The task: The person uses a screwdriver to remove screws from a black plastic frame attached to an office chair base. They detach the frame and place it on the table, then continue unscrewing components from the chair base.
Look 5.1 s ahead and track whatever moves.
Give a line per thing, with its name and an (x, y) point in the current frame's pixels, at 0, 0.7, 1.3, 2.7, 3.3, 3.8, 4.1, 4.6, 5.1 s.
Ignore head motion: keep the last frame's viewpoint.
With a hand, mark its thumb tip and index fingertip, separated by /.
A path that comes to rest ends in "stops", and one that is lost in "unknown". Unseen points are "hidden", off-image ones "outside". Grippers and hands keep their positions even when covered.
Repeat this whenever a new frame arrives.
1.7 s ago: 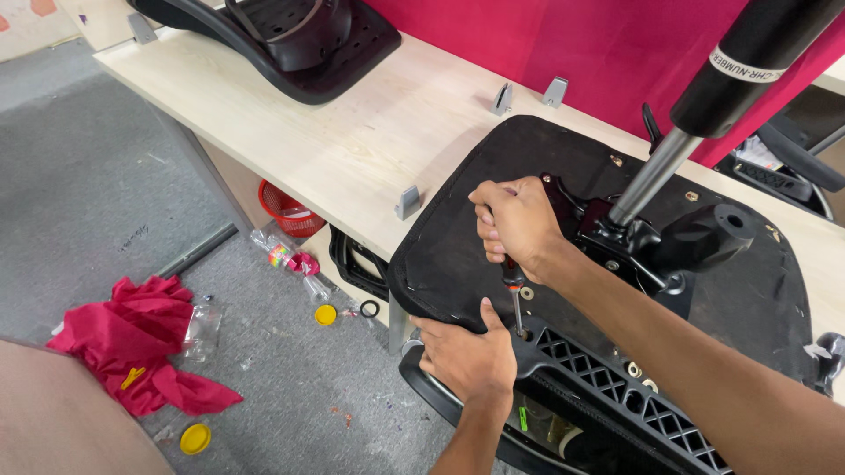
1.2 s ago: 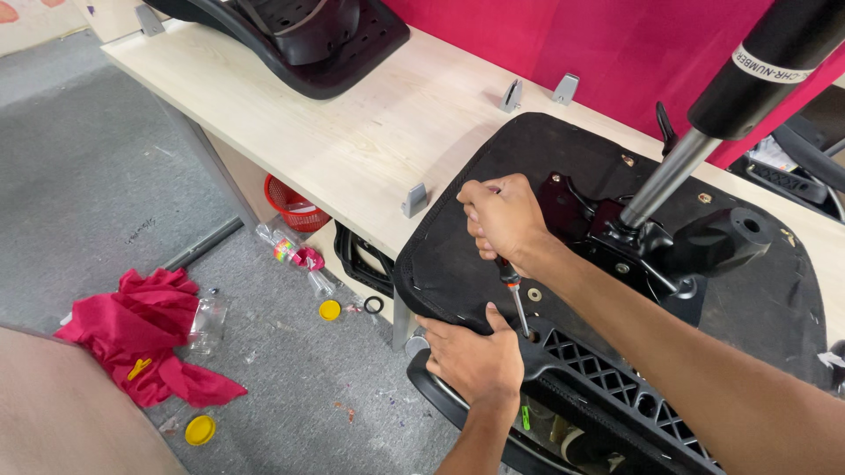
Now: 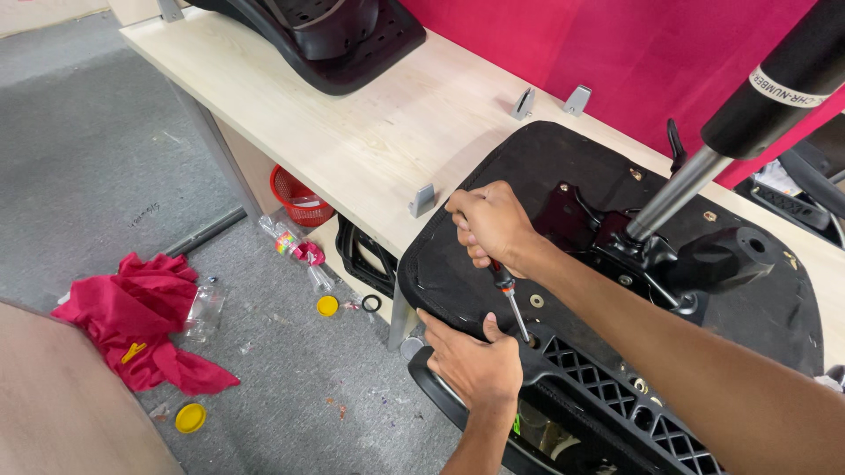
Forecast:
red and black screwdriver: (500, 274) (612, 355) (596, 355) (594, 361) (610, 375) (612, 406) (595, 378) (592, 372) (604, 388)
black plastic armrest frame with lattice bar: (581, 406) (587, 421) (605, 438) (607, 441) (607, 435) (594, 438) stops
right hand: (450, 204)/(471, 225) (677, 305)/(674, 350) (571, 372)/(642, 391) (610, 378)/(663, 397) (615, 396)/(636, 420) (612, 426)/(607, 414) (610, 394)/(618, 413) (618, 388)/(650, 417) (602, 400)/(598, 404)

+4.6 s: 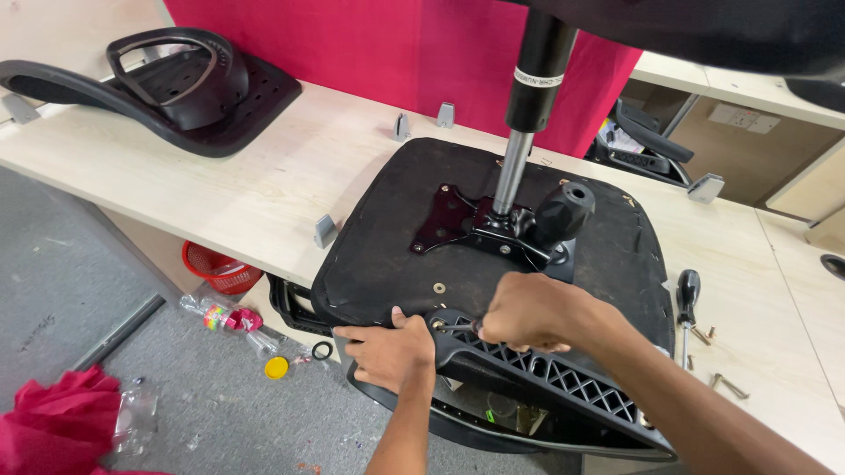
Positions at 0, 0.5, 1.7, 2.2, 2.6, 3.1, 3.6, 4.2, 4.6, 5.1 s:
red and black screwdriver: (478, 326) (494, 337) (472, 336) (536, 340) (535, 342) (535, 349) (533, 350) (496, 327) (498, 326) (510, 333)
black plastic armrest frame with lattice bar: (518, 383) (518, 386) (482, 380) (517, 382) stops
left hand: (397, 313)/(330, 334) (397, 313)/(330, 335) (398, 312)/(330, 334) (414, 316)/(383, 305) (452, 341)/(434, 336) (453, 354)/(438, 334) (464, 356)/(417, 320) (470, 365)/(423, 318) stops
right hand: (501, 332)/(526, 345) (492, 346)/(496, 352) (499, 359)/(487, 321) (522, 391)/(546, 361) (519, 394)/(546, 366) (519, 391)/(546, 347) (530, 364)/(526, 340) (497, 334)/(486, 318) (492, 333)/(489, 325) (515, 323)/(529, 347)

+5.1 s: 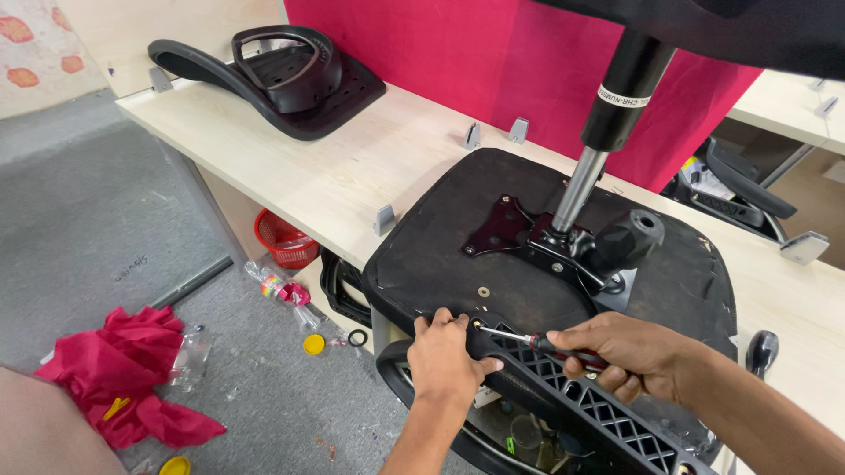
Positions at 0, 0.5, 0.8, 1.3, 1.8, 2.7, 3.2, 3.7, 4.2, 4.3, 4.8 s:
red and black screwdriver: (548, 344) (545, 348) (542, 339) (580, 369) (581, 370) (576, 365) (539, 335) (547, 355) (549, 348) (547, 345) (556, 345)
left hand: (496, 370)/(460, 319) (499, 369)/(462, 316) (495, 368)/(465, 314) (494, 365)/(470, 325) (518, 349)/(496, 355) (501, 353)/(470, 313) stops
right hand: (554, 335)/(565, 362) (551, 338)/(559, 366) (552, 359)/(554, 337) (556, 402)/(590, 393) (552, 402)/(590, 376) (566, 372)/(563, 354) (539, 341)/(528, 331) (553, 339)/(548, 357) (562, 339)/(566, 356) (555, 339)/(549, 345) (550, 325)/(560, 371)

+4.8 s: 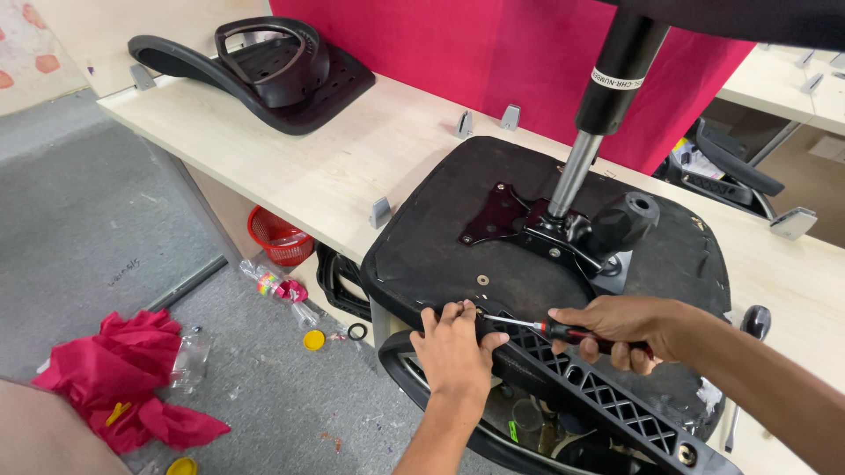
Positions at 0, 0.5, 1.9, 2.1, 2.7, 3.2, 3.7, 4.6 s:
red and black screwdriver: (560, 330) (571, 355) (627, 370) (626, 370) (591, 368) (546, 370) (396, 308) (395, 220)
black plastic armrest frame with lattice bar: (548, 392) (551, 382) (580, 381) (580, 381) (563, 381) (477, 387) (224, 341) (275, 171)
small brass washer: (478, 311) (490, 301) hidden hidden (540, 296) stops
left hand: (504, 337)/(467, 304) (508, 339)/(471, 303) (563, 296)/(562, 274) (559, 303)/(568, 268) (467, 369)/(471, 303) (421, 362)/(418, 316) (273, 247)/(279, 218) (259, 212)/(266, 232)
right hand: (553, 311)/(564, 355) (572, 331)/(569, 377) (640, 365)/(620, 398) (640, 364)/(621, 394) (593, 416)/(615, 373) (548, 431)/(577, 384) (361, 363)/(404, 334) (374, 227)/(372, 238)

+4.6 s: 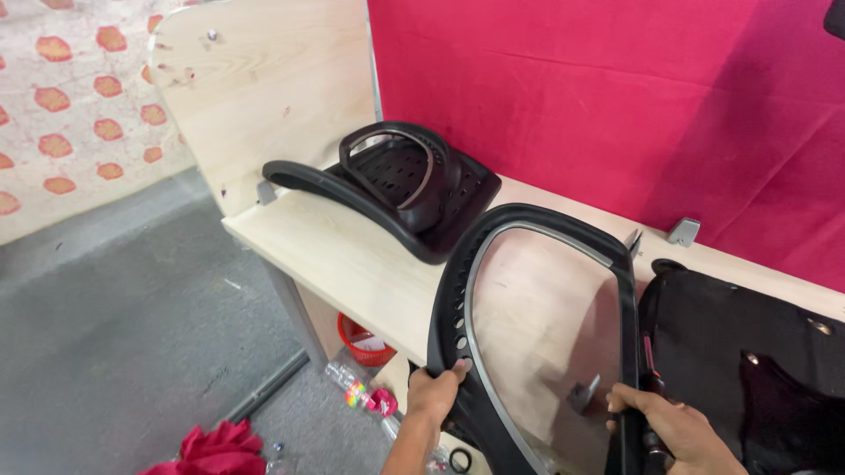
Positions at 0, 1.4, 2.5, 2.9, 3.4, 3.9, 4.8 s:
red and black screwdriver: (654, 389) (647, 375) outside outside outside outside outside
black plastic armrest frame with lattice bar: (539, 340) (539, 248) (631, 292) stops
black office chair seat with base: (753, 369) (753, 369) outside outside (830, 438) (829, 440) (843, 411)
left hand: (466, 357)/(460, 372) (548, 329)/(552, 316) (656, 423)/(617, 440) outside outside outside outside
right hand: (617, 391)/(615, 405) (646, 355)/(630, 378) outside outside outside outside outside

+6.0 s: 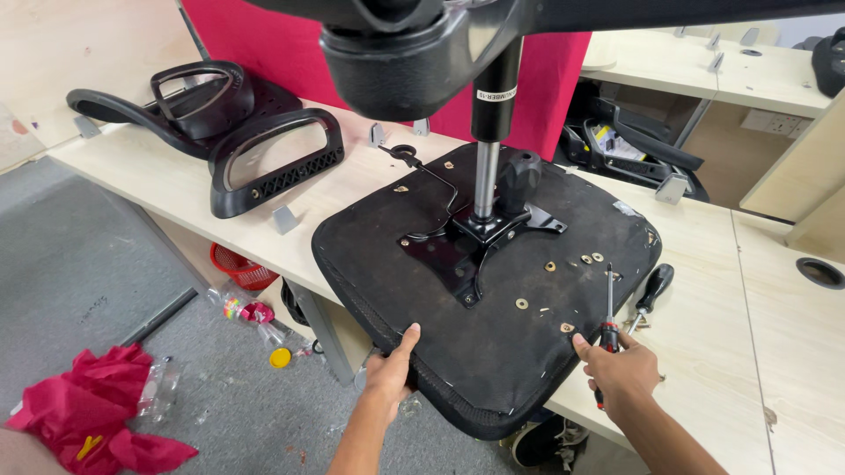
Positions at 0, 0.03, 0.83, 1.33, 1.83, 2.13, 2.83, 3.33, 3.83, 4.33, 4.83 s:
red and black screwdriver: (609, 336) (610, 336) (613, 369) (598, 383) (630, 391) (639, 403) (426, 275) (398, 234) (386, 220) (381, 209) (393, 209)
black office chair seat with base: (486, 248) (487, 248) (485, 258) (476, 253) (485, 260) (486, 267) (449, 257) stops
left hand: (416, 327)/(409, 345) (418, 328)/(411, 347) (411, 322)/(397, 347) (366, 297)/(361, 323) (376, 325)/(375, 343) (374, 340)/(369, 356) (381, 300)/(375, 281) (384, 288)/(381, 282) (389, 282)/(385, 278) stops
right hand: (575, 341)/(610, 333) (578, 341)/(612, 331) (564, 363)/(624, 360) (552, 375)/(606, 378) (582, 380)/(642, 390) (603, 405)/(660, 406) (417, 276)/(442, 266) (396, 224)/(410, 215) (378, 208)/(409, 195) (373, 198)/(397, 174) (395, 192)/(413, 169)

